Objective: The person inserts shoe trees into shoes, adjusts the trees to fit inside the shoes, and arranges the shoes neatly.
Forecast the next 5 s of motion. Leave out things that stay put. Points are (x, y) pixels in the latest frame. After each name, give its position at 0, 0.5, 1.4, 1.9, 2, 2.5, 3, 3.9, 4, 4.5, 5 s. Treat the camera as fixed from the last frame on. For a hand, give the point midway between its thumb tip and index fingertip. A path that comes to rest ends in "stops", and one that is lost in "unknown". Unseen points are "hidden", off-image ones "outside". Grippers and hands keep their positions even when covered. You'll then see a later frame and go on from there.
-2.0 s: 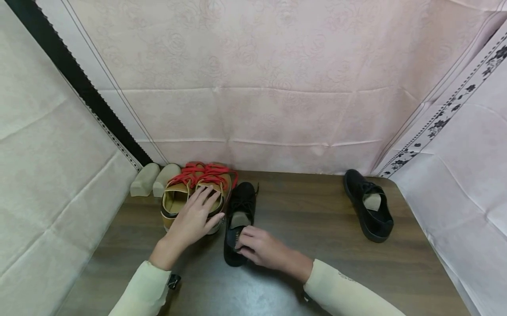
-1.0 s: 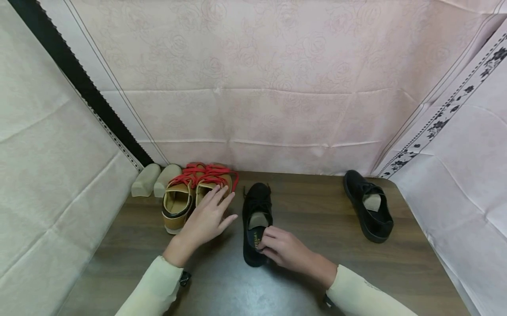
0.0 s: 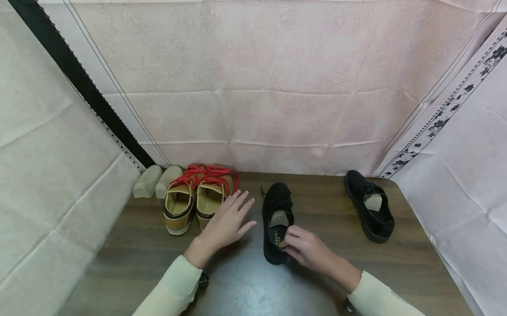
black leather shoe: (277, 221) (287, 220) (302, 218) (311, 215) (313, 214) (323, 209) (330, 207) (337, 205) stops
right hand: (281, 250) (290, 249) (307, 245) (317, 240) (318, 239) (329, 234) (338, 230) (345, 224) (346, 224) (349, 223) (355, 223)

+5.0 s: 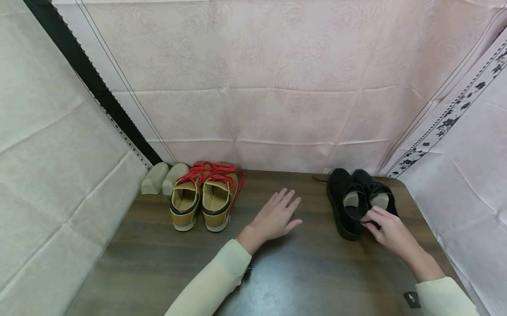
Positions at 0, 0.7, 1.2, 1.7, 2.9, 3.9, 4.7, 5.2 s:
right hand: (361, 222) (363, 225) (361, 225) (361, 225) (339, 218) (312, 213) (290, 210) (278, 209)

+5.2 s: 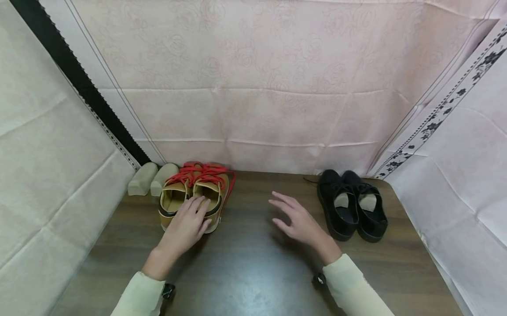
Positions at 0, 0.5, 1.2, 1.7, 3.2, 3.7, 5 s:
tan shoe with red laces: (209, 197) (209, 197) (209, 197) (210, 197) (231, 201) (240, 203) (264, 206)
left hand: (208, 211) (206, 214) (204, 216) (205, 216) (227, 221) (238, 224) (263, 227)
right hand: (269, 210) (256, 209) (242, 210) (240, 209) (263, 213) (269, 215) (283, 212)

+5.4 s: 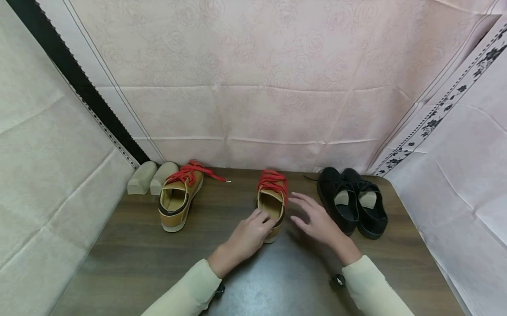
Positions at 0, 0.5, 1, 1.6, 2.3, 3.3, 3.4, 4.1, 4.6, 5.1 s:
tan shoe with red laces: (272, 205) (278, 206) (281, 208) (282, 212) stops
left hand: (271, 225) (281, 226) (286, 229) (287, 233) (287, 235) (288, 236) (288, 236) (280, 229) (269, 221) (253, 207)

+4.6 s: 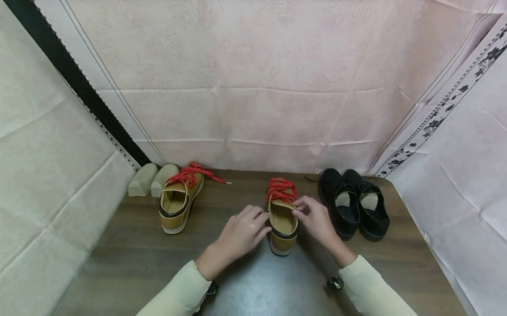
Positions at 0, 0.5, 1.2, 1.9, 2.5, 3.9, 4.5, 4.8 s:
left hand: (269, 223) (253, 209) (217, 191) (183, 183) (160, 175) (158, 180) stops

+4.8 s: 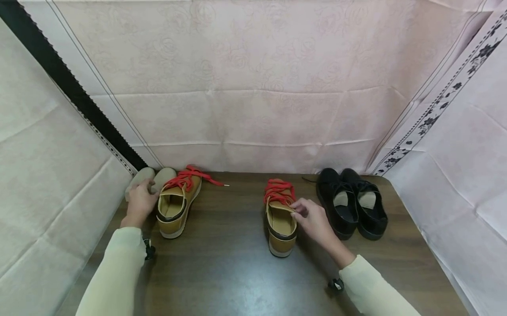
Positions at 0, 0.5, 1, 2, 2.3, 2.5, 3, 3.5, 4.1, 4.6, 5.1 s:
beige foam shoe tree: (162, 180) (162, 180) (161, 179) (158, 175) (156, 175) (153, 174) (160, 172) (178, 174) (205, 185) (225, 196) (237, 201)
left hand: (154, 187) (154, 187) (154, 186) (148, 182) (145, 180) (140, 177) (146, 175) (165, 177) (196, 187) (215, 195) (227, 201)

